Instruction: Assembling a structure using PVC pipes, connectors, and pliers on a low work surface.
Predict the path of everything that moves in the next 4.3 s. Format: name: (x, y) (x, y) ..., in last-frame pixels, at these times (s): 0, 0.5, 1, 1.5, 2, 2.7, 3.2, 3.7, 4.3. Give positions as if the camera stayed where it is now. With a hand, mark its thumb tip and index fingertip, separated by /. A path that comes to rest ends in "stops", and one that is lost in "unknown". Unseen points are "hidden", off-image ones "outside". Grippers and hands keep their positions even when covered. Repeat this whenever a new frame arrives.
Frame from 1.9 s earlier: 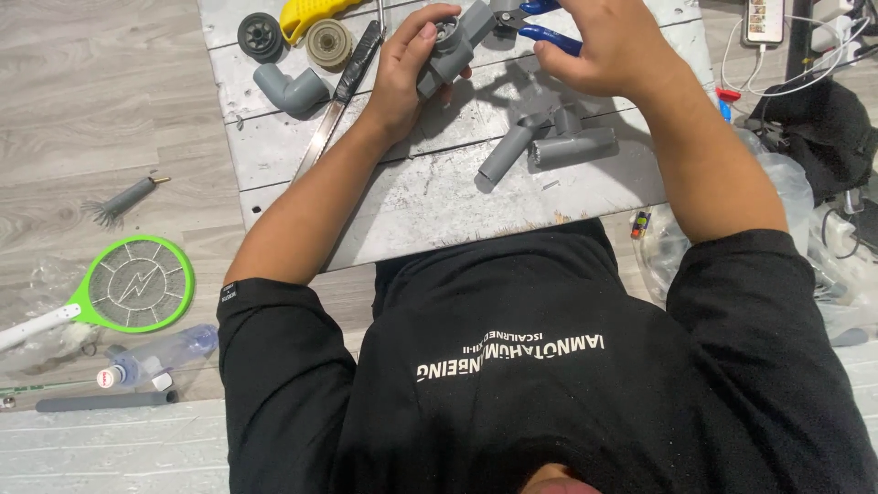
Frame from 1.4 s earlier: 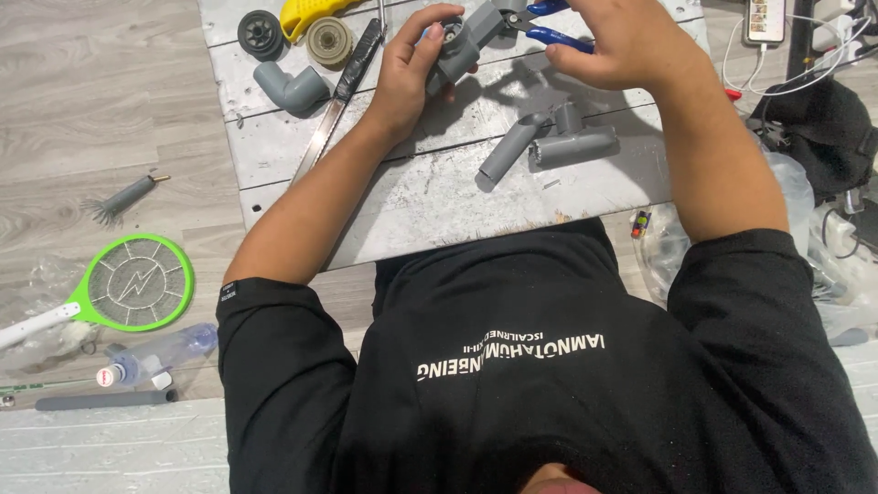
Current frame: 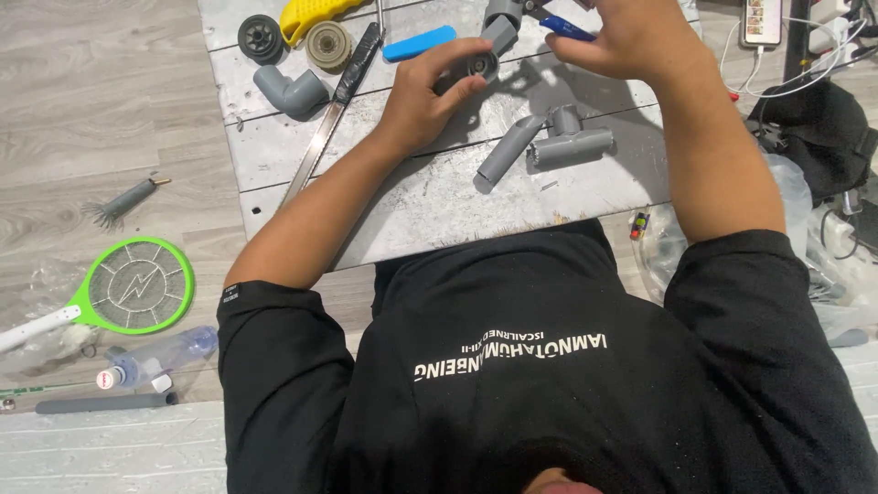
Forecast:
blue-handled cutting pliers: (551, 19) (549, 22) (533, 33) (510, 60) (503, 58) (502, 50) (502, 43) stops
gray PVC fitting assembly with wheel: (491, 45) (485, 55) (494, 61) (482, 61) stops
left hand: (491, 87)/(489, 45) (489, 92)/(486, 60) (486, 76)/(471, 42) (483, 76)/(471, 48) (477, 75)/(472, 55) (475, 67)/(473, 50) (475, 62)/(445, 33) (479, 64)/(477, 55) (475, 70)/(480, 78)
right hand: (559, 41)/(583, 6) (545, 46)/outside (531, 72)/(548, 4) (508, 94)/(533, 35) (500, 93)/(529, 40) (499, 75)/(514, 42) (496, 69)/(515, 41) (497, 64)/(516, 33) (506, 67)/(515, 29)

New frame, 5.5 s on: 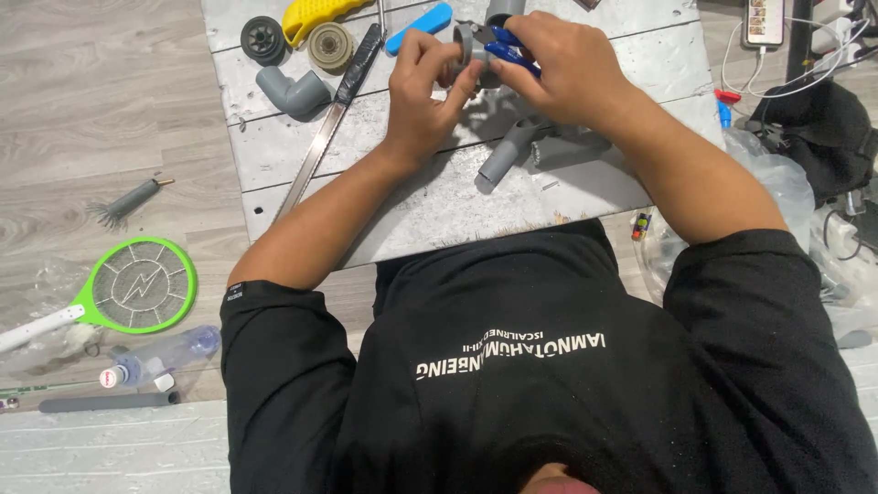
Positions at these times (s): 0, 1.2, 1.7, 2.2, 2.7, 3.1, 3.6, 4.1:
blue-handled cutting pliers: (502, 44) (501, 66) (504, 73) (507, 84) (511, 80) (518, 71) (509, 79) (509, 78)
thin gray PVC ring: (464, 44) (471, 84) (472, 94) (480, 105) (488, 106) (492, 95) (483, 104) (479, 91)
left hand: (478, 66)/(468, 59) (501, 98)/(483, 58) (500, 96)/(496, 95) (496, 125)/(502, 135) (489, 114)/(504, 137) (494, 93)/(518, 122) (494, 98)/(488, 135) (479, 85)/(483, 118)
right hand: (494, 60)/(505, 33) (502, 65)/(515, 46) (503, 43)/(523, 54) (502, 55)/(519, 64) (501, 61)/(516, 63) (516, 54)/(524, 49) (509, 57)/(524, 57) (516, 73)/(523, 61)

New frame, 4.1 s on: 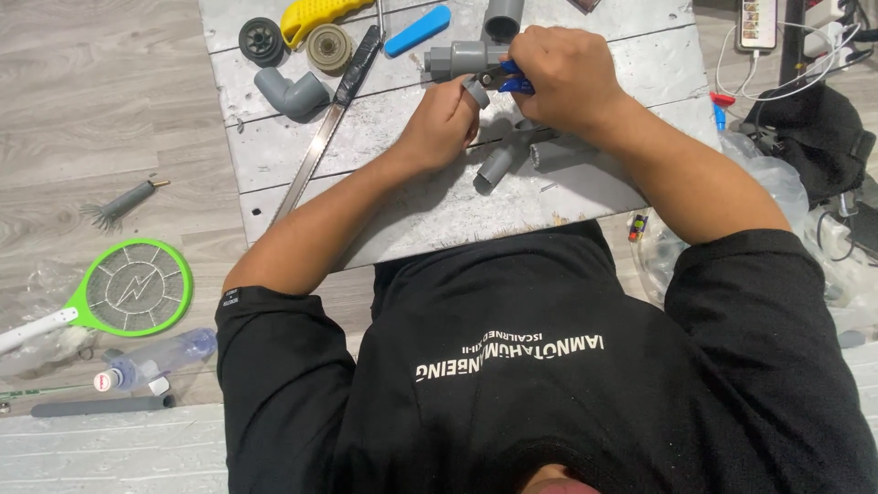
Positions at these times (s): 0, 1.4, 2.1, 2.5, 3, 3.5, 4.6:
blue-handled cutting pliers: (506, 78) (510, 58) (489, 83) (485, 91) (486, 91) (486, 85) (507, 42)
thin gray PVC ring: (476, 92) (439, 69) (441, 74) (439, 74) (438, 73) (438, 70) (436, 54)
left hand: (475, 86)/(480, 118) (440, 56)/(447, 74) (448, 57)/(452, 72) (445, 55)/(449, 69) (444, 55)/(447, 67) (441, 51)/(440, 67) (437, 47)/(450, 88)
right hand: (513, 73)/(520, 62) (502, 71)/(510, 36) (485, 112)/(502, 50) (483, 113)/(513, 73) (484, 109)/(513, 84) (482, 102)/(513, 86) (492, 75)/(516, 16)

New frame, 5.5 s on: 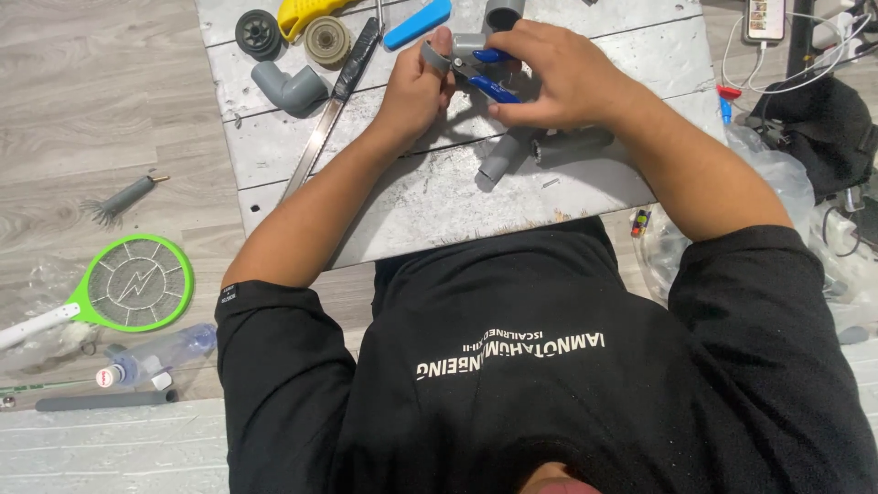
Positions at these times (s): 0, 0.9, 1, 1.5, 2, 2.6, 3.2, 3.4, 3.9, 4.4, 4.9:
blue-handled cutting pliers: (481, 73) (483, 80) (482, 81) (495, 89) (491, 94) (488, 95) (490, 91) (489, 89) (500, 81) (517, 60) (511, 50)
thin gray PVC ring: (435, 59) (437, 67) (437, 67) (448, 80) (447, 78) (443, 76) (442, 73) (439, 70) (446, 69) (463, 45) (455, 40)
left hand: (441, 36)/(452, 72) (449, 40)/(460, 77) (448, 42)/(461, 74) (464, 62)/(464, 96) (464, 58)/(464, 97) (459, 56)/(462, 90) (456, 52)/(459, 88) (451, 45)/(469, 70) (454, 47)/(460, 66) (467, 66)/(465, 15) (466, 60)/(453, 25)
right hand: (495, 111)/(490, 44) (493, 125)/(490, 58) (494, 124)/(490, 57) (512, 134)/(502, 85) (508, 142)/(496, 78) (502, 136)/(495, 93) (497, 129)/(500, 93) (501, 121)/(499, 90) (518, 111)/(504, 68) (529, 93)/(523, 58) (525, 84)/(520, 36)

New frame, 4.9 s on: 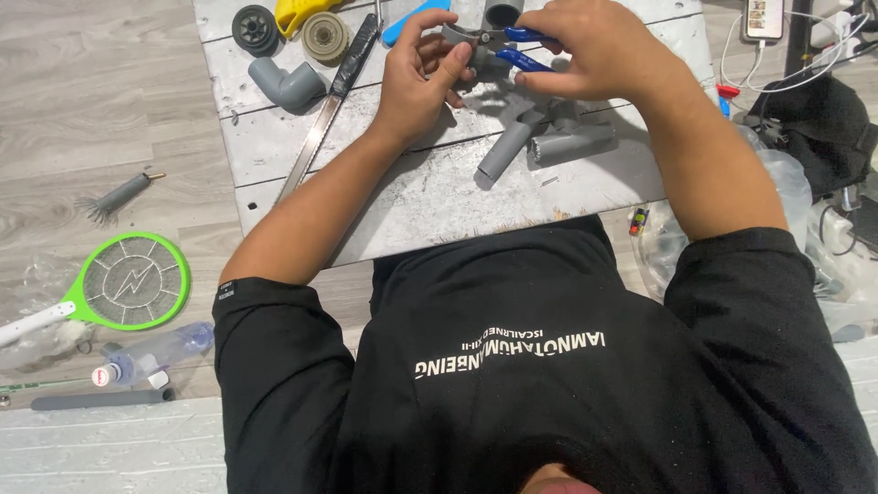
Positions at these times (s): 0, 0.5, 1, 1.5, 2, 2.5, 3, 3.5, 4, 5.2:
thin gray PVC ring: (457, 34) (452, 33) (447, 25) (442, 11) (456, 26) (463, 35) (467, 41) (466, 40) stops
left hand: (468, 55)/(455, 19) (444, 36)/(446, 41) (444, 37)/(468, 25) (451, 37)/(461, 11) (464, 50)/outside (475, 64)/(467, 12) (480, 73)/(470, 18) (478, 73)/(468, 18) (474, 55)/(469, 5) (470, 54)/(471, 7)
right hand: (527, 80)/(522, 31) (521, 81)/(518, 17) (508, 87)/(520, 11) (518, 60)/(497, 12) (519, 67)/(503, 23) (517, 78)/(506, 37) (521, 78)/(521, 63) (517, 76)/(520, 60) (514, 84)/(502, 62) (518, 65)/(505, 80)

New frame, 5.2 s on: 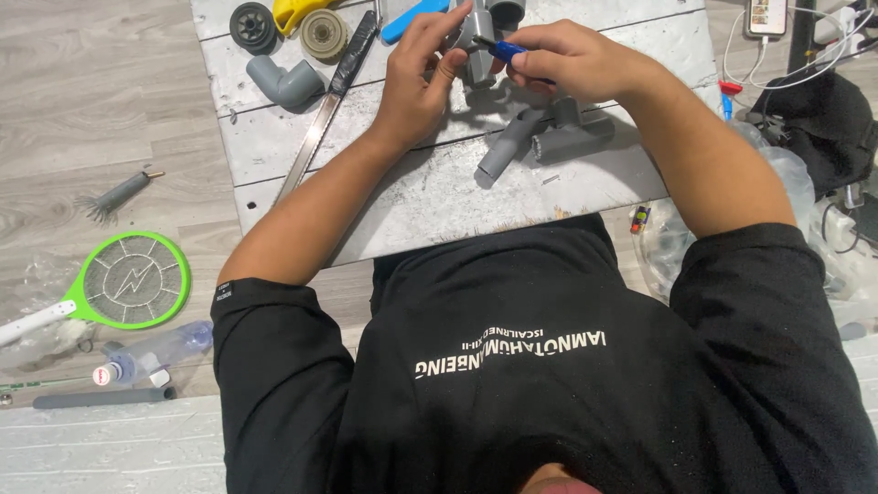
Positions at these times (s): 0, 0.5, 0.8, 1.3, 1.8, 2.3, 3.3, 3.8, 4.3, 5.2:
left hand: (470, 54)/(471, 6) (469, 55)/(469, 9) (467, 53)/(466, 7) (457, 45)/(470, 7) (462, 48)/(471, 9) (468, 53)/(473, 11) (481, 68)/(470, 18) (481, 63)/(470, 23) stops
right hand: (518, 64)/(505, 79) (515, 67)/(518, 84) (508, 63)/(519, 80) (512, 62)/(495, 68) (524, 59)/(494, 65) (515, 55)/(504, 75) (515, 62)/(499, 39) (526, 64)/(502, 46) (542, 54)/(508, 46) (520, 52)/(508, 67)

